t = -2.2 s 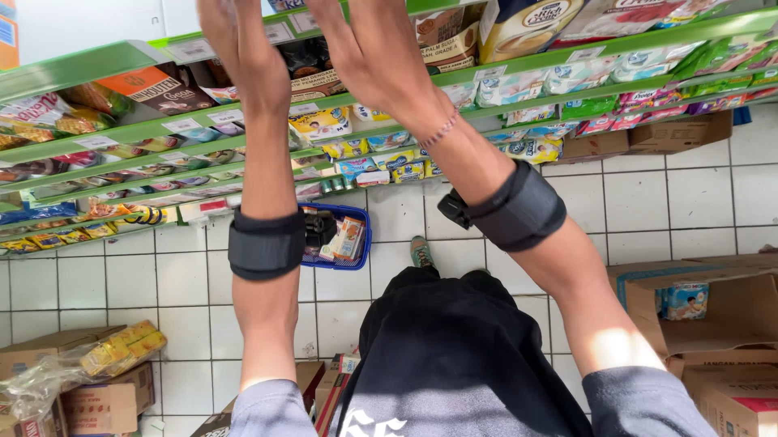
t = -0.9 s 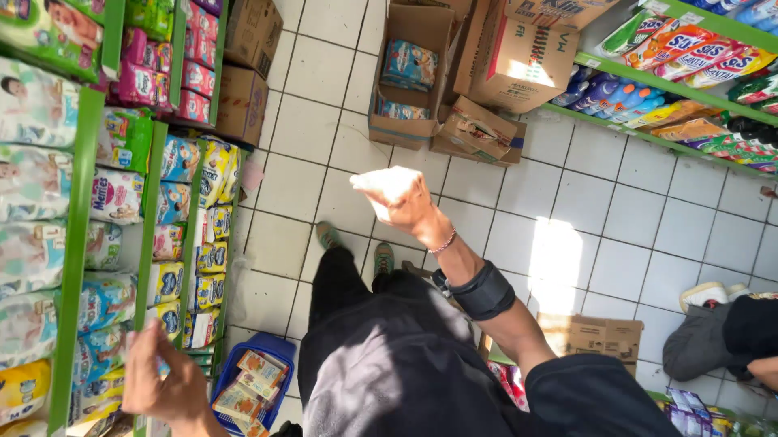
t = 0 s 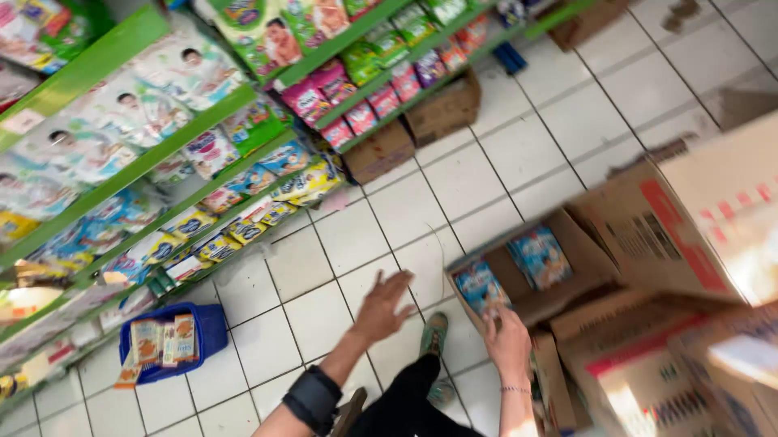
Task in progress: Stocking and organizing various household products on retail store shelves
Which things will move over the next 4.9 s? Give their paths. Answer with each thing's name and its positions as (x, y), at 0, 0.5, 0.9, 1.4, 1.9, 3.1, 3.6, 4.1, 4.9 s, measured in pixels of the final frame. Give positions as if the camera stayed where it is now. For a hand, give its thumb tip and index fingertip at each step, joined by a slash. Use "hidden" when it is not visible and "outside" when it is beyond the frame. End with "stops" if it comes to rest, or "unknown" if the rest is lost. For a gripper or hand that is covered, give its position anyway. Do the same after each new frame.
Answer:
strip of blue Moko Moko diaper packs: (481, 288) (481, 288) (452, 253) (457, 265) (455, 265) (487, 249) (512, 290) (515, 321) (386, 383)
open cardboard box with blue stripe: (532, 269) (532, 269) (490, 232) (491, 248) (493, 253) (482, 228) (481, 276) stops
left hand: (413, 306)/(411, 274) (441, 283)/(441, 260) (436, 289)/(437, 280) (421, 295)/(431, 278) (431, 294)/(435, 283) (440, 273)/(425, 254) (465, 250)/(453, 232) (403, 244)/(374, 198) (217, 287)/(233, 258)
right hand: (488, 314)/(496, 301) (464, 285)/(474, 276) (460, 285)/(479, 271) (457, 292)/(476, 281) (448, 277)/(466, 265) (492, 259)/(493, 253) (541, 302)/(529, 275) (584, 273)/(583, 246) (553, 320)/(520, 275)

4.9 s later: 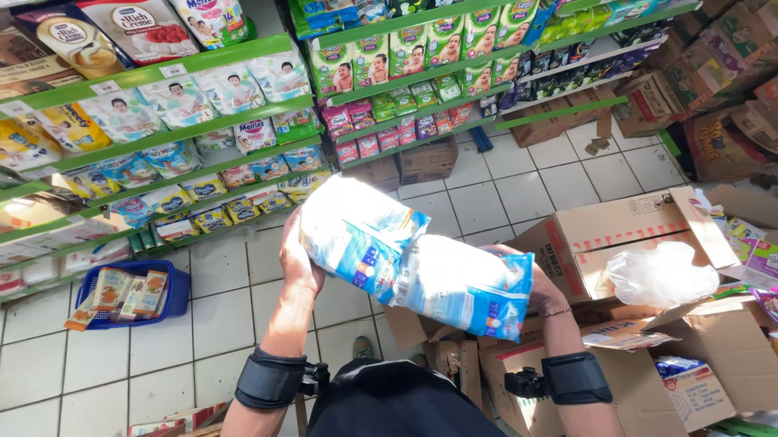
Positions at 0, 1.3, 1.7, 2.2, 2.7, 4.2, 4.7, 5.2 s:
strip of blue Moko Moko diaper packs: (407, 261) (367, 228) (342, 241) (419, 263) (404, 227) (399, 198) (299, 127) (365, 226)
left hand: (295, 217)/(305, 204) (282, 188)/(303, 178) (257, 170)/(282, 157) (308, 163)/(299, 140) (368, 205)/(361, 166) (389, 223)/(372, 185) (309, 199)/(300, 169) (339, 270)/(340, 246)
right hand: (494, 278)/(481, 253) (431, 264)/(415, 238) (407, 313)/(383, 275) (497, 254)/(453, 251) (428, 239)/(431, 213) (464, 180)/(442, 217) (404, 303)/(380, 293) (393, 200)/(374, 199)

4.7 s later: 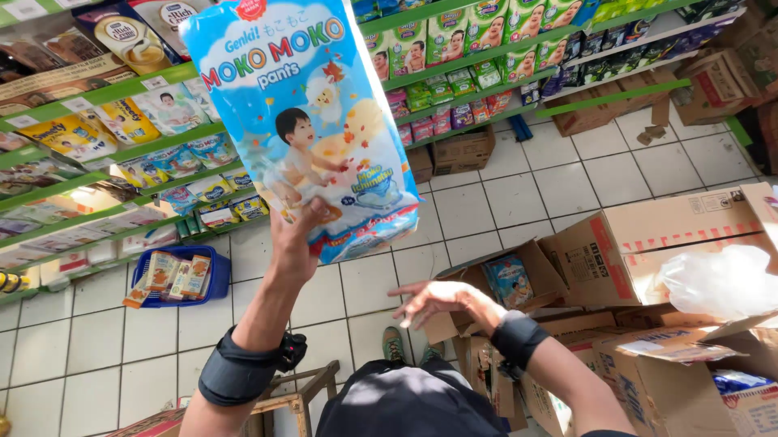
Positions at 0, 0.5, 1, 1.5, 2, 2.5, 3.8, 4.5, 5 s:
strip of blue Moko Moko diaper packs: (310, 134) (375, 229) (433, 184) (455, 143) (460, 88) (453, 80) (460, 146) (456, 139) (459, 136)
single blue Moko Moko diaper pack: hidden hidden (470, 120) (483, 132) (488, 84) (466, 78) (485, 150) (493, 131) (493, 127)
left hand: (319, 205)/(311, 175) (348, 274)/(350, 250) (378, 230)/(388, 219) (415, 172)/(416, 159) (447, 126)/(436, 107) (446, 129)/(417, 83) (470, 121)/(479, 93) (451, 116)/(450, 117) (449, 104)/(449, 107)
right hand: (413, 306)/(389, 296) (403, 202)/(384, 201) (476, 159)/(457, 154) (498, 103)/(484, 92) (501, 64)/(484, 57) (494, 62)/(475, 50) (533, 147)/(506, 124) (477, 115)/(465, 124) (473, 109)/(459, 115)

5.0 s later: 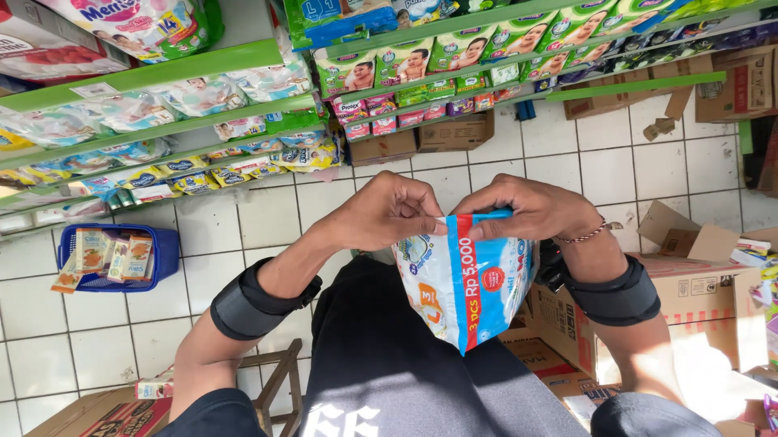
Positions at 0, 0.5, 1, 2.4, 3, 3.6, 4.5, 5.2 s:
strip of blue Moko Moko diaper packs: (447, 279) (441, 285) (436, 292) (436, 291) (419, 262) (421, 253) (385, 276) (383, 266)
single blue Moko Moko diaper pack: (496, 277) (487, 279) (484, 285) (482, 286) (483, 290) (483, 271) (468, 287) (482, 272)
left hand: (440, 230)/(441, 230) (446, 236)/(448, 238) (446, 248)/(445, 241) (443, 255)/(442, 256) (434, 299)/(443, 286) (427, 277)/(442, 267) (424, 298)/(431, 285) (402, 301)/(408, 281)
right hand: (473, 244)/(454, 234) (462, 247)/(465, 240) (462, 273)/(476, 254) (458, 260)/(480, 250) (467, 294)/(461, 282) (467, 271)/(464, 263) (450, 305)/(456, 297) (461, 316)/(457, 307)

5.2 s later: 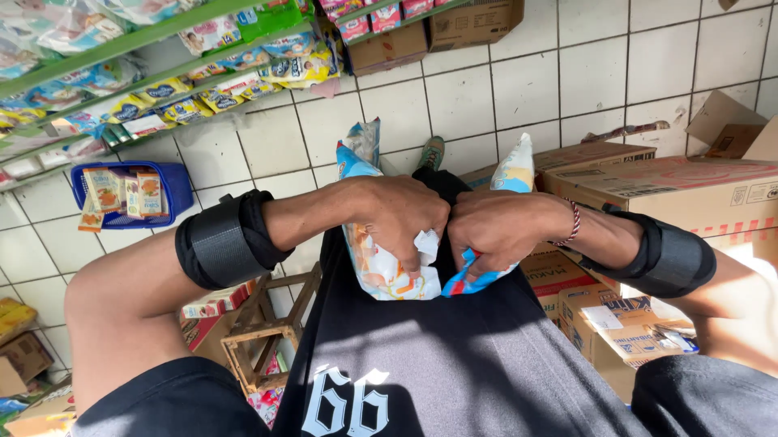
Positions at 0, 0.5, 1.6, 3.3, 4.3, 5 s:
strip of blue Moko Moko diaper packs: (383, 237) (393, 244) (382, 174) (310, 145) (311, 184) (445, 228)
single blue Moko Moko diaper pack: (496, 237) (486, 150) outside hidden hidden hidden
left hand: (405, 274)/(412, 251) (446, 240)/(438, 183) (390, 126)/(375, 83) (280, 86)/(254, 42) (183, 163)/(198, 170) (451, 241)/(473, 180)
right hand: (472, 287)/(468, 276) (491, 117)/(485, 111) outside (273, 1)/outside (393, 183)/(405, 174) (458, 236)/(454, 219)

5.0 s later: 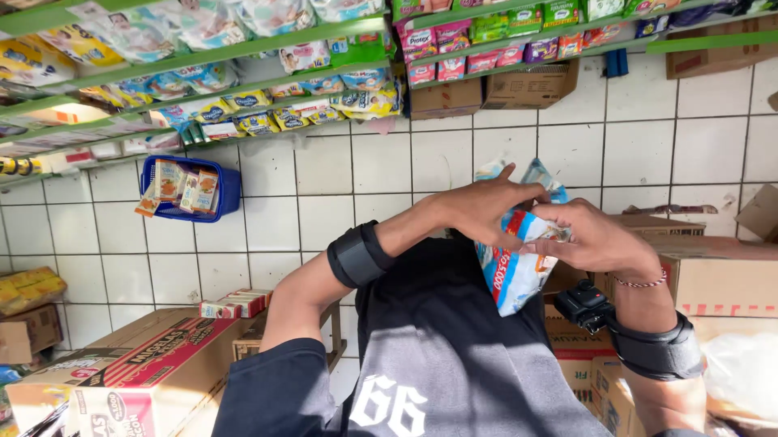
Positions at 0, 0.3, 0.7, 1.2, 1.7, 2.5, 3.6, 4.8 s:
strip of blue Moko Moko diaper packs: (517, 243) (453, 260) (437, 271) (396, 229) (378, 213) (347, 179) (372, 187) (390, 171)
single blue Moko Moko diaper pack: hidden hidden hidden outside outside (587, 0) (430, 165) (431, 122)
left hand: (522, 255)/(548, 204) (481, 276)/(456, 245) (454, 265)/(449, 254) (401, 236)/(403, 225) (369, 213)/(367, 219) (336, 185)/(330, 189) (397, 175)/(395, 159) (409, 130)/(397, 119)
right hand: (530, 251)/(527, 236) (490, 262)/(493, 238) (470, 244)/(463, 203) outside outside (632, 3)/outside (412, 181)/(424, 149) (428, 132)/(448, 125)

